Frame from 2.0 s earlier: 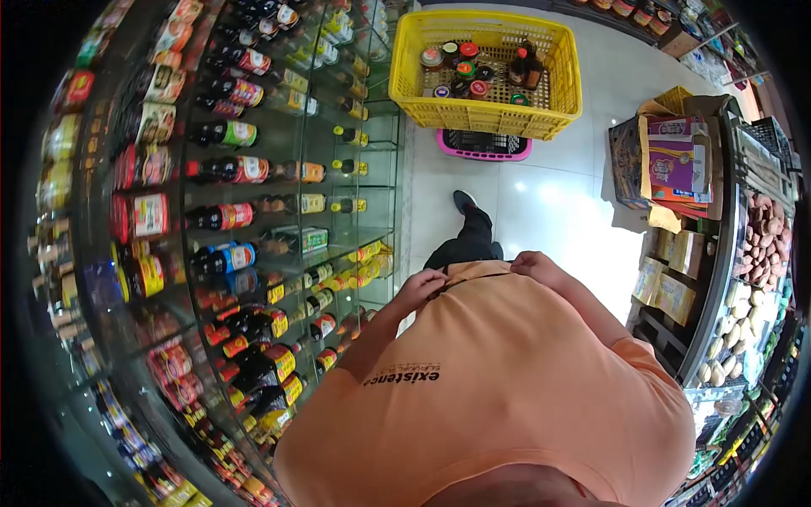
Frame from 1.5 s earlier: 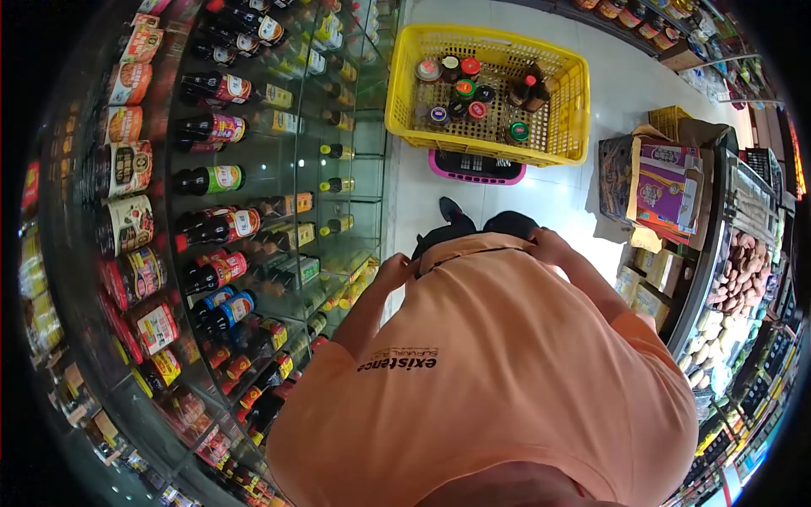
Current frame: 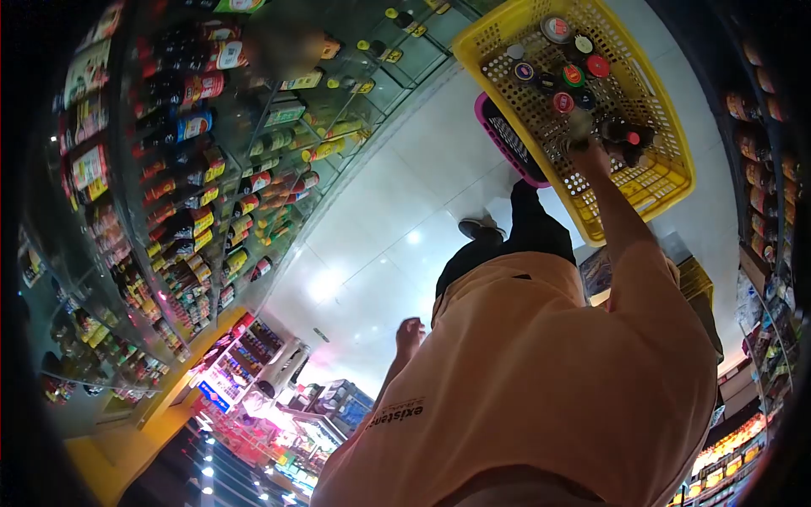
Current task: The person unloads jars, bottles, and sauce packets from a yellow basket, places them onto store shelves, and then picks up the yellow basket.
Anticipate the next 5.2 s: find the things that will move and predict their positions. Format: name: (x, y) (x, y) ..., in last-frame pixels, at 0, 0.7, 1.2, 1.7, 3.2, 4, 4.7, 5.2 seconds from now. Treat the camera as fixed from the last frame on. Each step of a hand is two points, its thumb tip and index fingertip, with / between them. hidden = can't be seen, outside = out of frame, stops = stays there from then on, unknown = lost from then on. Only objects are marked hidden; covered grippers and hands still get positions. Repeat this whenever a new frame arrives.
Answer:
green-lidded sauce jar: (579, 127) (411, 282) (412, 288) (432, 307) (336, 297) (331, 271) (332, 283) (320, 291)
red-capped soy sauce bottle: (618, 133) (618, 133) (618, 132) (614, 129) (300, 38) outside outside outside
left hand: (418, 323)/(418, 321) (421, 302)/(414, 268) (418, 297)/(422, 285) (432, 312)/(438, 305) (338, 297)/(346, 292) (332, 274)/(342, 269) (331, 287)/(341, 281) unknown
right hand: (574, 158)/(586, 139) (419, 269)/(419, 243) (623, 145)/(634, 129) (621, 139)/(626, 129) (176, 27)/(184, 15) unknown

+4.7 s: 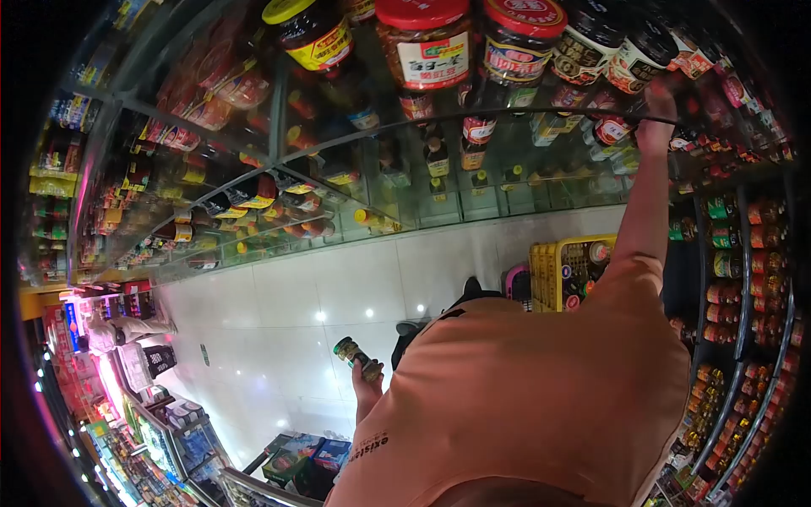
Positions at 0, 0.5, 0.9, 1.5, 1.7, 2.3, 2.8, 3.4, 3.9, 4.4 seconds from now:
green-lidded sauce jar: (359, 359) (342, 358) (330, 357) (270, 391) (256, 390) (196, 372) (173, 372) (148, 336) (117, 303) (114, 274)
right hand: (650, 93)/(658, 88) (650, 107)/(657, 95) (614, 153)/(623, 148) (257, 397)/(248, 371) (248, 400)/(237, 375) (198, 378)/(187, 368) (174, 379)/(166, 368) (150, 337)/(148, 330) (145, 307)/(146, 303) (141, 300)/(142, 296)

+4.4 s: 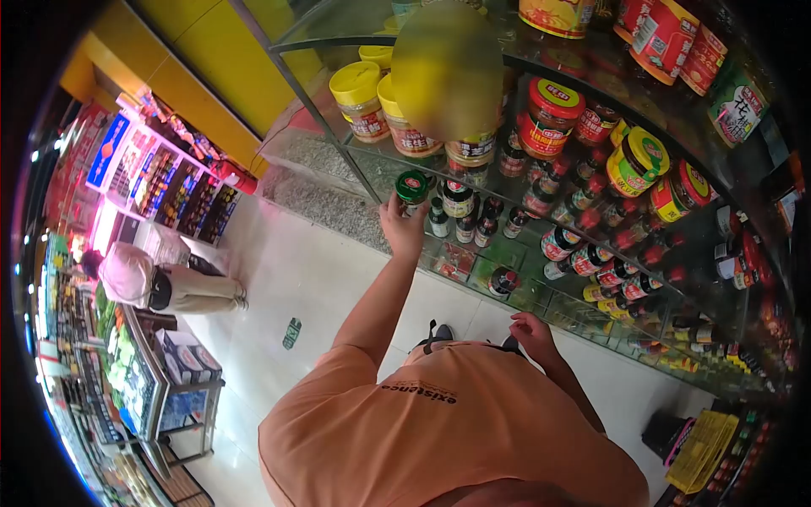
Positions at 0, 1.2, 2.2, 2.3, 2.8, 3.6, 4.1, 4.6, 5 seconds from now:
left hand: (427, 205)/(404, 190) (440, 264)/(421, 262) (609, 380)/(604, 377) (620, 383)/(617, 379) (655, 379)/(650, 378) (687, 405)/(683, 405) (709, 404)/(705, 404) (680, 450)/(677, 447) (713, 450)/(713, 446)
right hand: (513, 331)/(512, 321) (563, 414)/(565, 405) (589, 488)/(587, 488) (591, 490)/(588, 490) (621, 483)/(615, 483) (683, 471)/(681, 469) (706, 475)/(705, 475) (702, 471)/(700, 475) (708, 478)/(708, 477)

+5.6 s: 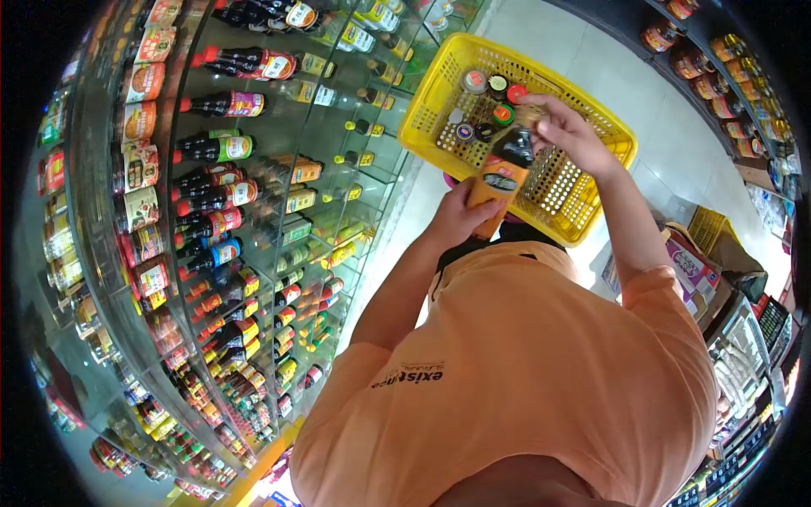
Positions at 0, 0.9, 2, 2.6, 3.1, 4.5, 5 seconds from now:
orange-labelled bottle with gold cap: (502, 174) (383, 257) (302, 194) (308, 175) stops
dark vinegar bottle with maroon label: (576, 133) (572, 135) (503, 162) (474, 150) (480, 145) (593, 265) (674, 292)
left hand: (497, 206)/(493, 182) (376, 267)/(393, 253) (317, 184)/(316, 188) (322, 176)/(316, 183) (319, 175)/(305, 182) (409, 298)/(409, 294) (493, 297)/(490, 295)
right hand: (538, 128)/(524, 107) (581, 128)/(581, 119) (524, 160)/(542, 157) (506, 144)/(522, 144) (510, 132)/(524, 137) (648, 282)/(647, 282) (715, 315)/(712, 322)

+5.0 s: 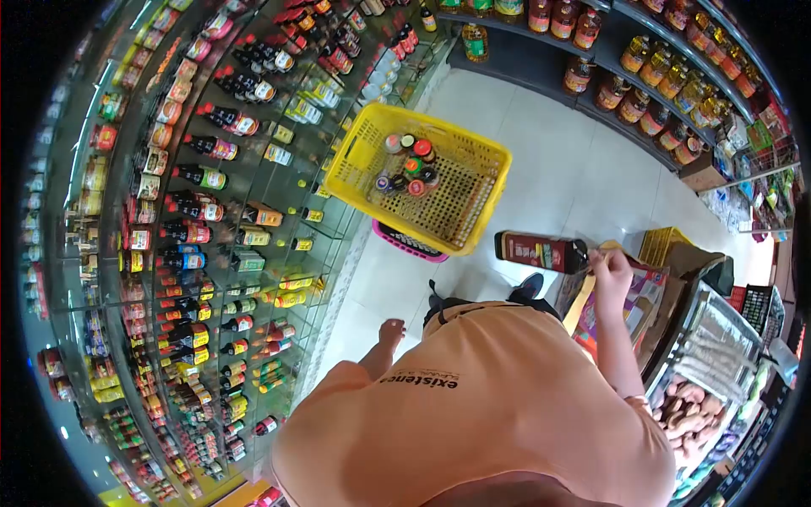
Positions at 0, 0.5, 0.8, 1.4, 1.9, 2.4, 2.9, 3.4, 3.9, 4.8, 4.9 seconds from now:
dark vinegar bottle with maroon label: (542, 252) (610, 218) (615, 153) (581, 47) (530, 8) (433, 1) (372, 16) (352, 27) (345, 37) hidden hidden
left hand: (404, 320)/(403, 319) (531, 194)/(526, 192) (567, 119)/(583, 141) (548, 42)/(549, 42) (517, 7)/(508, 7) (432, 52)/(429, 58) (473, 114)/(471, 118) (533, 82)/(535, 91) (484, 80)/(481, 87) (413, 135)/(421, 156) (413, 134)/(421, 151)
right hand: (596, 253)/(598, 264) (663, 216)/(660, 226) (667, 147)/(663, 151) (614, 26)/(606, 25) outside outside (371, 11)/(371, 8) (348, 21)/(350, 18) (340, 25)/(339, 21) (455, 40)/(456, 40) (442, 44)/(444, 45)

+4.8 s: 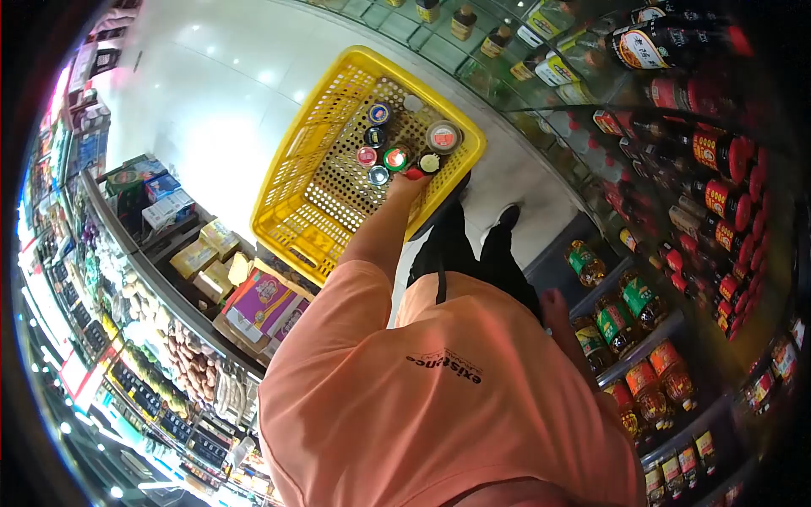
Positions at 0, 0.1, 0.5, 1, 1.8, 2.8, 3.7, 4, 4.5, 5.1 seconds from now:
red-lidded chili sauce jar: (413, 174) (413, 176) (378, 200) (435, 230) (501, 246) (555, 299) (668, 403) (665, 407) (680, 400) (721, 353)
black-lidded jar with lavender label: (430, 164) (430, 164) (430, 164) (430, 162) (429, 160) (418, 223) (728, 446) (754, 424) (757, 418) (753, 432)
left hand: (429, 181)/(402, 176) (427, 183)/(405, 182) (368, 220)/(363, 206) (380, 192)/(405, 230) (424, 179)/(435, 153) (364, 226)/(377, 169) unknown
right hand: (541, 298)/(544, 295) (540, 285)/(541, 282) (488, 232)/(492, 221) (444, 253)/(440, 207) (507, 259)/(495, 227) (569, 330)/(547, 280) (666, 420)/(677, 395) (664, 422)/(674, 399) (681, 409)/(691, 396) (714, 360)/(726, 350)

